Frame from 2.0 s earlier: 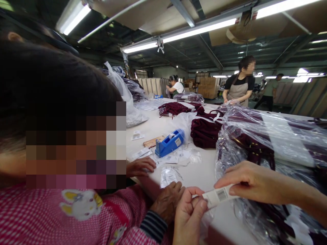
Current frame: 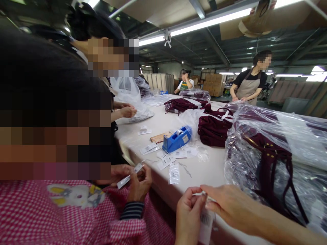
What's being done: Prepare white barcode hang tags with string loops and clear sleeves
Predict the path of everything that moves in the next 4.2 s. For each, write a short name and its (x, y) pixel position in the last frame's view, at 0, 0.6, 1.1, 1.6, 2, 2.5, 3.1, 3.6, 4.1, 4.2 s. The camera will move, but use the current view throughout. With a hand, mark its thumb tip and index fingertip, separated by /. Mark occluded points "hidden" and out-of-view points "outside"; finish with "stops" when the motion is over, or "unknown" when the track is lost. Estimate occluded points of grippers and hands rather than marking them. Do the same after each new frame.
white barcode hang tag with string: (206, 223) (187, 189) (186, 184) (186, 179) (186, 175) stops
small clear plastic sleeve: (205, 227) (187, 191) (185, 186) (185, 184) (186, 176) stops
white barcode hang tag with string: hidden (165, 159) (165, 159) (164, 158) (192, 164) (222, 189) (212, 184) (222, 166) (240, 155) (241, 156)
left hand: (206, 196)/(204, 194) (185, 171)/(184, 167) (146, 174)/(149, 183) (168, 174)/(172, 172) (179, 164)/(180, 160) (210, 192)/(214, 189) (194, 190)/(194, 176) (207, 164)/(205, 154) (210, 168)/(210, 164) (208, 164)/(204, 163)
right hand: (208, 203)/(204, 197) (191, 175)/(187, 178) (168, 156)/(171, 154) (171, 145)/(170, 147) (201, 149)/(201, 154) (245, 178)/(233, 163) (227, 190)/(221, 192) (230, 175)/(225, 177) (240, 162)/(237, 169) (240, 163)/(237, 169)

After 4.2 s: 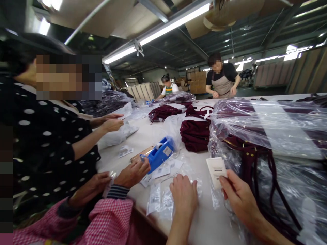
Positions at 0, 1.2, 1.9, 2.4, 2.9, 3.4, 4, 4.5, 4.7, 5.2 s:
white barcode hang tag with string: (217, 172) (204, 212) (208, 231) outside outside outside outside outside (215, 243) outside
small clear plastic sleeve: (195, 182) (184, 229) outside outside outside outside outside outside outside outside
left hand: (192, 182)/(189, 180) (189, 231)/(184, 210) outside outside outside outside outside (201, 243)/(210, 243) (202, 242)/(210, 239) (200, 240)/(201, 221)
right hand: (220, 179)/(220, 186) (209, 220)/(200, 216) (228, 219)/(229, 227) (233, 232)/outside (236, 226)/(237, 241) (225, 236)/(211, 234) (233, 219)/(218, 230) (224, 221)/(228, 226) (223, 215)/(225, 221) (222, 216)/(224, 220)

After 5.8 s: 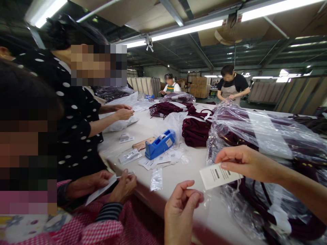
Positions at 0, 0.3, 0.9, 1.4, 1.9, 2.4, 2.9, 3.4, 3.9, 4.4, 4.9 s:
white barcode hang tag with string: (220, 175) (218, 223) (213, 231) (213, 222) (231, 185) (224, 189) (218, 188) (221, 191) (220, 191) (219, 193) (217, 196)
small clear plastic sleeve: (204, 204) (207, 201) (203, 207) (202, 206) (204, 213) (205, 215) (205, 221) (205, 224) (204, 223) (206, 220) (209, 215)
left hand: (197, 192)/(194, 184) (199, 194)/(192, 180) (200, 199)/(197, 185) (205, 203)/(208, 207) (207, 206)/(210, 208) (207, 207)/(209, 210) (208, 207)/(209, 206) (209, 204)/(211, 202) (206, 198)/(210, 200) (208, 200)/(210, 202) (207, 201)/(203, 190)
right hand: (223, 170)/(217, 168) (222, 214)/(207, 195) (217, 222)/(204, 207) (212, 211)/(210, 219) (235, 178)/(235, 181) (229, 184)/(228, 188) (225, 183)/(225, 187) (224, 183)/(222, 186) (224, 183)/(226, 187) (224, 183)/(219, 189) (224, 190)/(225, 195)

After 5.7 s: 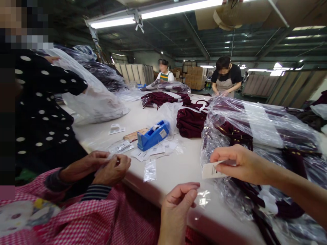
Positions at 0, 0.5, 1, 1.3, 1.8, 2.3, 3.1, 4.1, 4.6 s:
white barcode hang tag with string: (215, 170) (214, 175) (211, 185) (208, 184) (210, 185) (214, 192) (215, 195) (210, 195) (203, 189)
small clear plastic sleeve: (201, 203) (198, 204) (196, 206) (197, 206) (198, 212) (199, 207) (199, 204) (197, 194) (193, 182)
left hand: (197, 190)/(198, 190) (200, 194)/(195, 197) (201, 192)/(195, 194) (200, 190)/(199, 193) (200, 189)/(199, 192) (201, 188)/(202, 191) (202, 188)/(200, 191) (188, 172)/(191, 171) (196, 187)/(200, 195)
right hand: (219, 168)/(214, 170) (221, 173)/(215, 177) (219, 182)/(214, 187) (216, 180)/(210, 187) (221, 180)/(213, 185) (220, 184)/(212, 191) (218, 187)/(213, 192) (208, 194)/(202, 192) (201, 183)/(199, 184)

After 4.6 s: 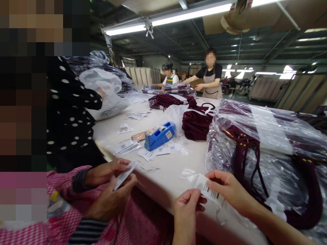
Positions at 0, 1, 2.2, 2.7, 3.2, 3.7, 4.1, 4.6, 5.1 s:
white barcode hang tag with string: (208, 190) (183, 186) (171, 189) (159, 178) (161, 171) (168, 175) (162, 168) (160, 164) (159, 167)
small clear plastic sleeve: (198, 182) (175, 183) (168, 185) (158, 176) (159, 169) (166, 173) (160, 166) (159, 163) (158, 166)
small clear plastic sleeve: hidden hidden hidden hidden hidden hidden hidden (187, 155) (185, 179)
left hand: (201, 187)/(205, 195) (181, 184)/(182, 196) (173, 183)/(176, 183) (167, 179)/(170, 183) unknown
right hand: (207, 184)/(204, 185) (188, 183)/(188, 173) (177, 187)/(180, 194) (168, 179)/(171, 183) (166, 182)/(167, 174) (175, 177)/(177, 181) (176, 158)/(177, 160) (192, 165)/(190, 167) (195, 187)/(187, 183)

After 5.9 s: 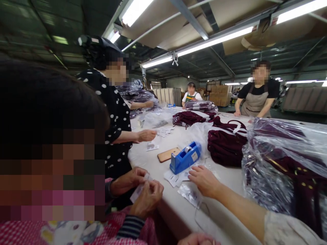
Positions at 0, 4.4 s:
right hand: (197, 184)/(192, 181) (269, 200)/(272, 201)

